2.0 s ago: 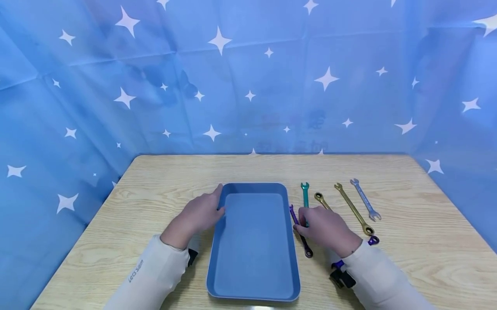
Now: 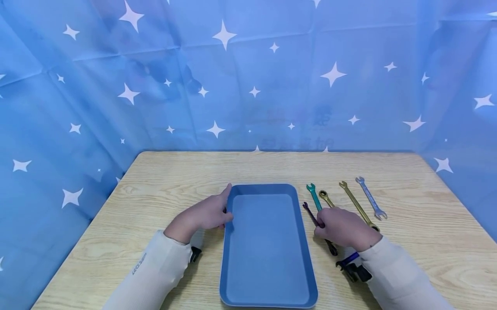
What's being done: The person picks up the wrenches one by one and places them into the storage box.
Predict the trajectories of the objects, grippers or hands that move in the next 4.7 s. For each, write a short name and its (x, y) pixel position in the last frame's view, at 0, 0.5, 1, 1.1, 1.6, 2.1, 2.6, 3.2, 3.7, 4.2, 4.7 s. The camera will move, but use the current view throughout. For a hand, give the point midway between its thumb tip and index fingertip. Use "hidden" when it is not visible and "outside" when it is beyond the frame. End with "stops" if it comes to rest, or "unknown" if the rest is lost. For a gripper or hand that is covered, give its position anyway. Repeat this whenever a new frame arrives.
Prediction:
small purple ratchet wrench: (319, 228) (319, 228) (318, 219) (316, 217) (312, 208) (302, 211) (295, 216) (285, 225) (277, 232) (264, 236) (253, 231)
right hand: (328, 234) (327, 230) (325, 221) (324, 219) (321, 213) (311, 216) (301, 223) (290, 231) (283, 239) (270, 242) (259, 235)

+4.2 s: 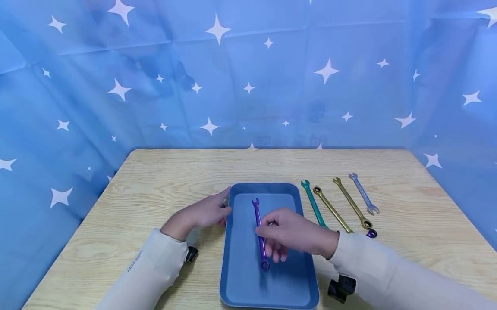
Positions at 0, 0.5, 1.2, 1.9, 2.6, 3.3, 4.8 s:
small purple ratchet wrench: (260, 233) (249, 228) (239, 234) (239, 237) stops
right hand: (266, 239) (255, 232) (244, 238) (245, 240) (244, 240) (250, 227) (319, 196)

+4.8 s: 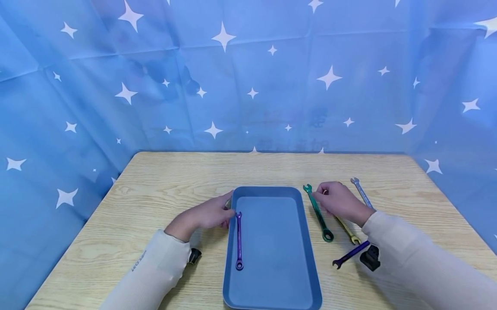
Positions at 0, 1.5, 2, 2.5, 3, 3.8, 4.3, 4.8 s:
green ratchet wrench: (318, 212) (317, 212) (317, 212) (320, 211) (321, 210) (322, 209) (316, 208) (302, 213)
right hand: (321, 199) (323, 211) (323, 209) (327, 208) (327, 209) (328, 208) (323, 207) (308, 212)

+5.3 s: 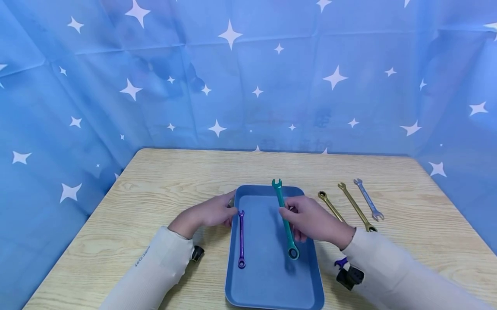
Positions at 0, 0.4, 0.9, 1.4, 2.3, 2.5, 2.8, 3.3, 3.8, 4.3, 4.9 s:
green ratchet wrench: (285, 219) (275, 222) (268, 228) (260, 235) (261, 237) (257, 238) (257, 239) (252, 239) (250, 238) stops
right hand: (289, 218) (281, 221) (276, 227) (266, 235) (266, 237) (262, 238) (262, 239) (258, 239) (256, 237) (256, 241) (262, 224)

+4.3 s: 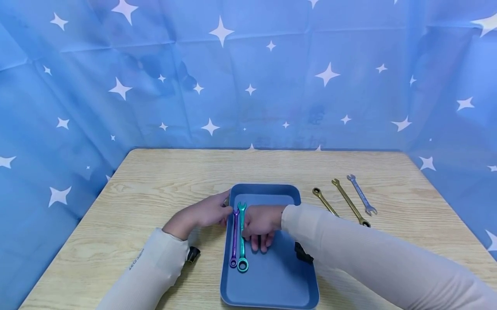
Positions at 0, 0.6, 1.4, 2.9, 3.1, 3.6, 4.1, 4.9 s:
right hand: (251, 240) (258, 223) (285, 196) (332, 194) (332, 199) (338, 212) (340, 219) (342, 223)

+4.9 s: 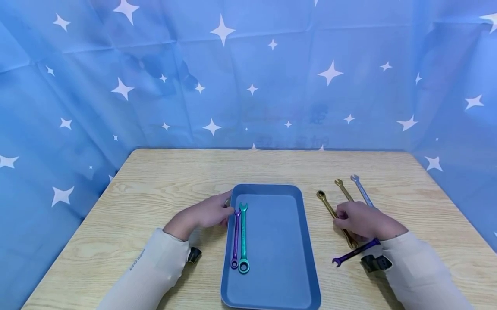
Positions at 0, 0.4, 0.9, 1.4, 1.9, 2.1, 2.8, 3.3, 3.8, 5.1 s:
gold ratchet wrench: (337, 220) (337, 219) (338, 216) (339, 216) (337, 211) (331, 205) (317, 210) (309, 210) (294, 211) (263, 234)
right hand: (345, 224) (344, 223) (344, 221) (344, 220) (345, 213) (339, 210) (317, 211) (310, 206) (296, 209) (263, 228)

